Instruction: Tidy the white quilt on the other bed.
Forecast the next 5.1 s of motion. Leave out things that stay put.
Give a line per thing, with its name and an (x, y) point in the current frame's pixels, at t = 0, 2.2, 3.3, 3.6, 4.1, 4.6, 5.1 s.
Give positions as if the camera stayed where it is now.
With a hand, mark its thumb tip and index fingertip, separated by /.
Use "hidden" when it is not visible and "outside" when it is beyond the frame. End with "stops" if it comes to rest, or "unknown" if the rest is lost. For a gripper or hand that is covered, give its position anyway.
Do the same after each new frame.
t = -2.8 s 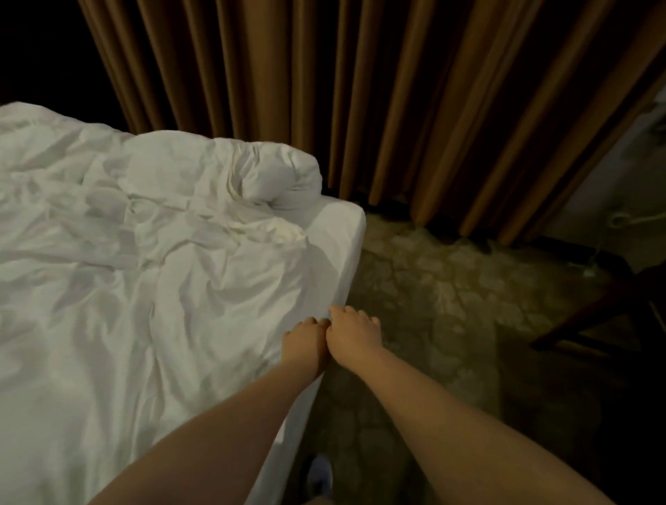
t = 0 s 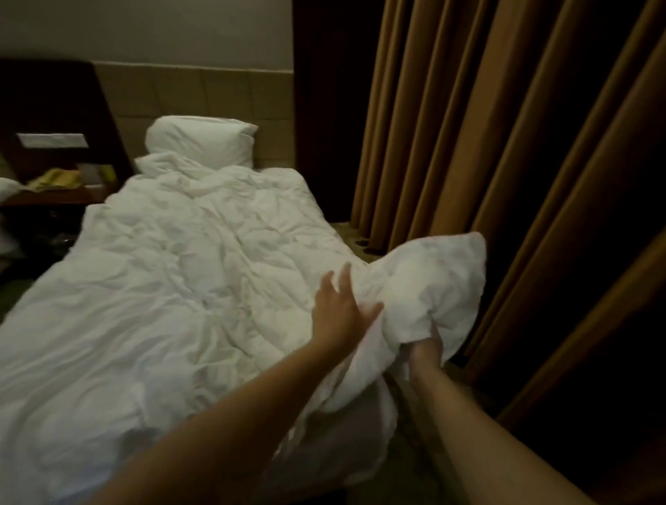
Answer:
white quilt: (208, 302) outside outside (5, 303) (117, 294) (155, 273) (153, 224)
left hand: (381, 298)/(345, 260) outside outside outside (140, 450)/(163, 420) (173, 370)/(191, 365) (146, 234)/(157, 232)
right hand: (405, 326)/(407, 320) outside outside (1, 477)/(39, 469) (175, 454)/(214, 446) (184, 386)/(201, 379) (153, 316)/(161, 318)

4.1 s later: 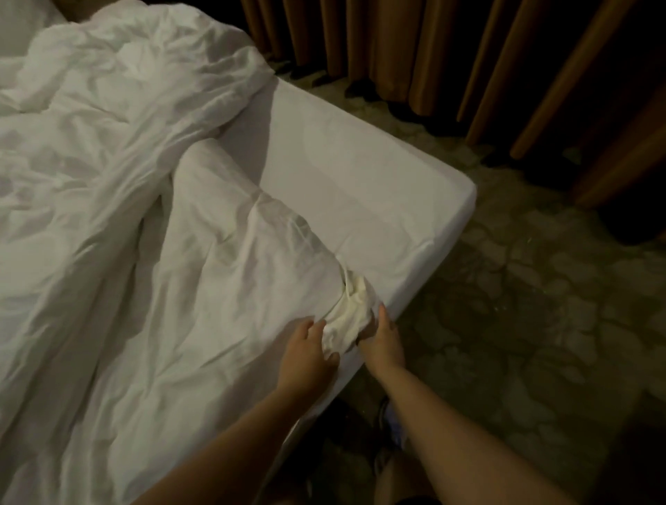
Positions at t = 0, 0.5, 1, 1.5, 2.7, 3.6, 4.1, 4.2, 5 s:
white quilt: (140, 245) (157, 188) (57, 123) (86, 161) (133, 169) (148, 216) (172, 214) stops
left hand: (337, 346)/(325, 315) (305, 266)/(307, 254) (99, 128)/(111, 118) (235, 134)/(233, 116) (287, 159)/(284, 161) (370, 290)/(375, 278) (249, 427)/(259, 411) (202, 467)/(213, 453) outside
right hand: (356, 329)/(378, 301) (316, 277)/(319, 263) (214, 239)/(220, 237) (381, 186)/(367, 202) (423, 140)/(437, 161) (390, 248)/(381, 239) (286, 344)/(288, 355) (233, 381)/(236, 385) outside

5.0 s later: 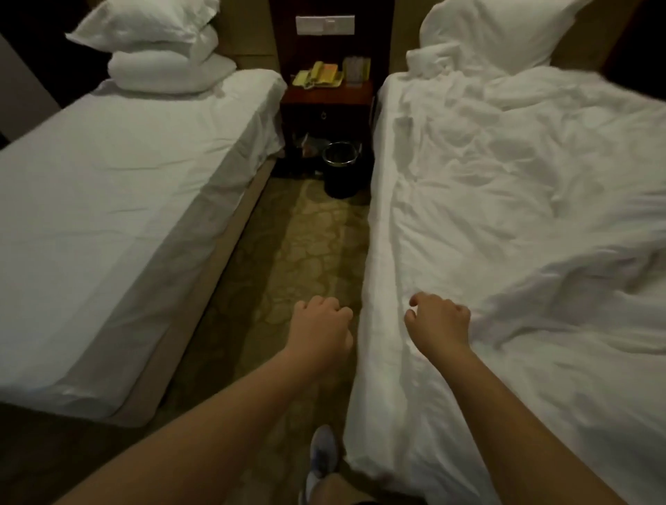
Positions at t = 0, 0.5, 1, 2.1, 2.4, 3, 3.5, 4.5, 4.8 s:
white quilt: (536, 250) (536, 250) (536, 250) (562, 229) (524, 184) (520, 179) (504, 128) (494, 109) (509, 118)
left hand: (349, 322)/(344, 322) (376, 176)/(367, 181) (484, 135)/(494, 135) (559, 175)/(563, 183) (505, 162)/(508, 170) (513, 145)/(526, 142) (441, 128)/(445, 136) (448, 88)/(461, 94) (481, 87)/(495, 91)
right hand: (414, 306)/(412, 300) (387, 193)/(390, 195) (499, 170)/(505, 176) (519, 192)/(523, 199) (537, 135)/(543, 157) (463, 145)/(470, 151) (500, 82)/(505, 97) (485, 122)/(506, 129) (512, 125)/(521, 143)

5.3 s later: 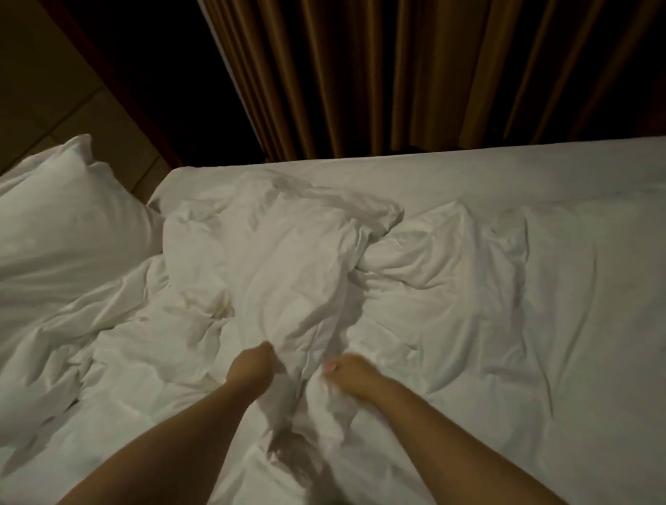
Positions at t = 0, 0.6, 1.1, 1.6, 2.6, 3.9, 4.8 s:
white quilt: (349, 323) (243, 315) (214, 308) (160, 319) (132, 318) (44, 359) (189, 362)
left hand: (269, 352)/(269, 347) (197, 291)/(184, 276) (149, 339)/(163, 331) (45, 304)/(69, 318) outside outside (78, 302)/(95, 285)
right hand: (324, 368)/(324, 366) (170, 362)/(180, 343) (209, 285)/(213, 297) (97, 371)/(94, 380) (45, 422)/(46, 401) outside (107, 368)/(68, 370)

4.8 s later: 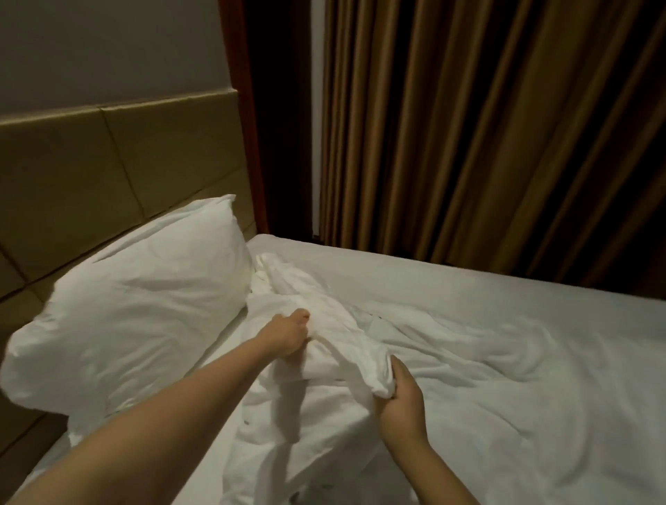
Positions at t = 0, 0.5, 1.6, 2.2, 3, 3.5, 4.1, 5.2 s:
white quilt: (406, 390) (431, 408) (480, 403) (512, 403) (483, 374) (492, 342) (470, 392) (229, 320)
left hand: (304, 321)/(303, 311) (352, 323)/(362, 315) (464, 310)/(440, 309) (527, 369)/(507, 355) (340, 220)/(341, 219) (411, 205)/(418, 179) (427, 255)/(421, 291) (28, 317)/(31, 317)
right hand: (375, 374)/(365, 366) (396, 352)/(400, 348) outside (506, 382)/(514, 373) (576, 390)/(587, 404) (580, 277)/(589, 271) (398, 272)/(413, 263) (140, 377)/(157, 356)

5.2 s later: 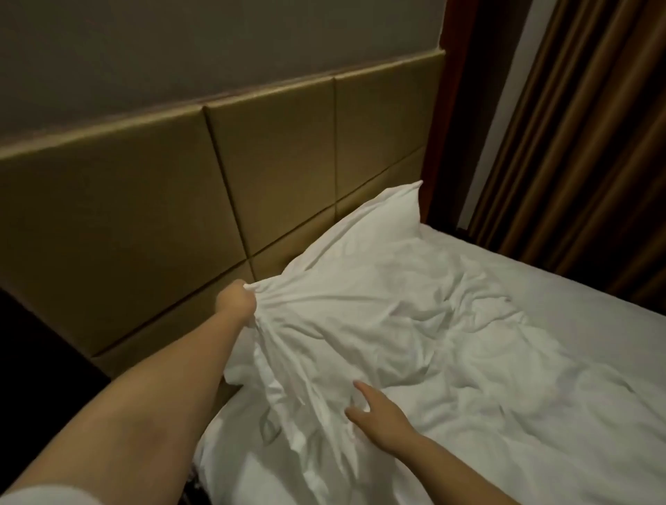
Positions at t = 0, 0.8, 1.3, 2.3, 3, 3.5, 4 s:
white quilt: (447, 364) (519, 451) (497, 466) outside outside outside outside
left hand: (247, 297)/(246, 294) (365, 458)/(317, 440) (374, 492)/(364, 502) outside outside unknown
right hand: (346, 403)/(354, 374) outside outside outside outside unknown

